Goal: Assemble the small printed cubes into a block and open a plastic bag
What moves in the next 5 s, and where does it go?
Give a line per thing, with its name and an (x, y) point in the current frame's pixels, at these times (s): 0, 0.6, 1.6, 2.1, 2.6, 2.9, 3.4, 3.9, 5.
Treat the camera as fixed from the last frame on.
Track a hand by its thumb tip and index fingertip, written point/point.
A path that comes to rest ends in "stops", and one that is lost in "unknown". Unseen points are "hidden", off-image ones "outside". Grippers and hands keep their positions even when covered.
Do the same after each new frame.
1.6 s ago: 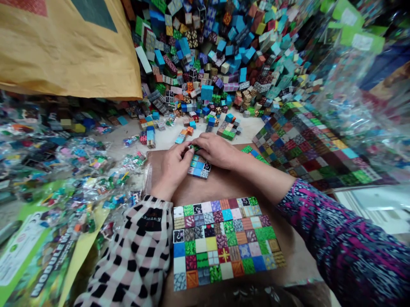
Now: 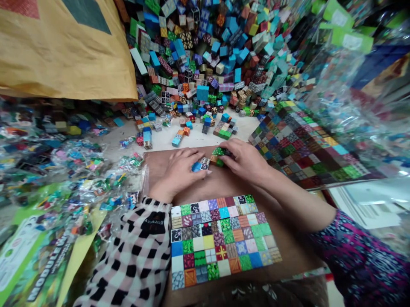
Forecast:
dark green printed cube: (218, 153) (226, 160) (228, 159) (224, 163) (223, 167) (221, 166) (220, 164) stops
left hand: (207, 172)/(204, 154) (201, 164)/(197, 150) (200, 162)/(197, 150) stops
right hand: (223, 156)/(217, 153) (227, 163)/(222, 158) (230, 162)/(226, 158) (228, 165)/(226, 166) (226, 170)/(222, 168) (226, 168)/(221, 167) (222, 167)/(218, 161) (221, 169)/(215, 159) (222, 167)/(219, 164)

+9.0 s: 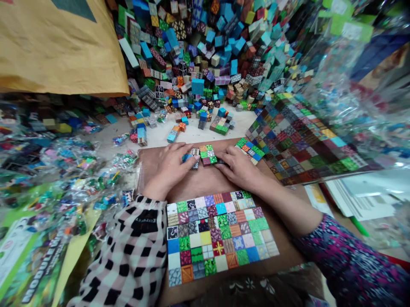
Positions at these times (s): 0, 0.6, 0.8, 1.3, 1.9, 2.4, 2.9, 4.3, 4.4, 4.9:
right hand: (217, 164)/(214, 161) (219, 165)/(218, 165) (220, 165)/(217, 164) (220, 167)/(217, 166) (220, 165)/(221, 167) (221, 163)/(221, 163) (207, 165)/(208, 155) (206, 166)/(207, 153) (207, 166)/(208, 154) (202, 165)/(205, 149)

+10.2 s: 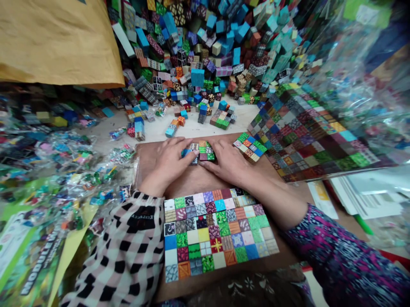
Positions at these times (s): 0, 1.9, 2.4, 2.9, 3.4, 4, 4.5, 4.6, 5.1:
left hand: (194, 151)/(192, 141) (163, 129)/(171, 131) (153, 142)/(161, 142) (139, 169)/(150, 167) unknown
right hand: (203, 160)/(207, 148) (284, 197)/(274, 188) (279, 198)/(268, 188) (280, 201)/(265, 189) (278, 207)/(263, 195) (278, 213)/(263, 202) (276, 212)/(261, 203) (275, 211)/(261, 202) (273, 188)/(261, 174)

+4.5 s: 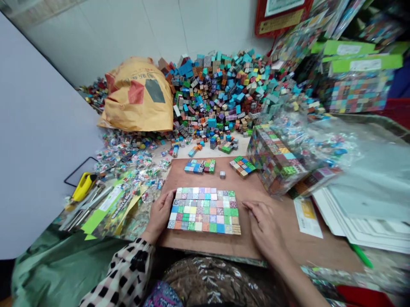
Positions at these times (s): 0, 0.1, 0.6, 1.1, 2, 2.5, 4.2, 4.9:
green and orange cube cluster: (209, 167) (209, 167) (209, 167) (210, 165) (265, 215) (268, 220) (225, 191) (226, 193)
right hand: (252, 213)/(241, 204) (251, 212)/(242, 204) (237, 185)/(234, 178) (209, 173)/(208, 159) (263, 223)/(260, 201) (259, 222)/(273, 208) (231, 195)/(227, 187) (243, 188)/(239, 177)

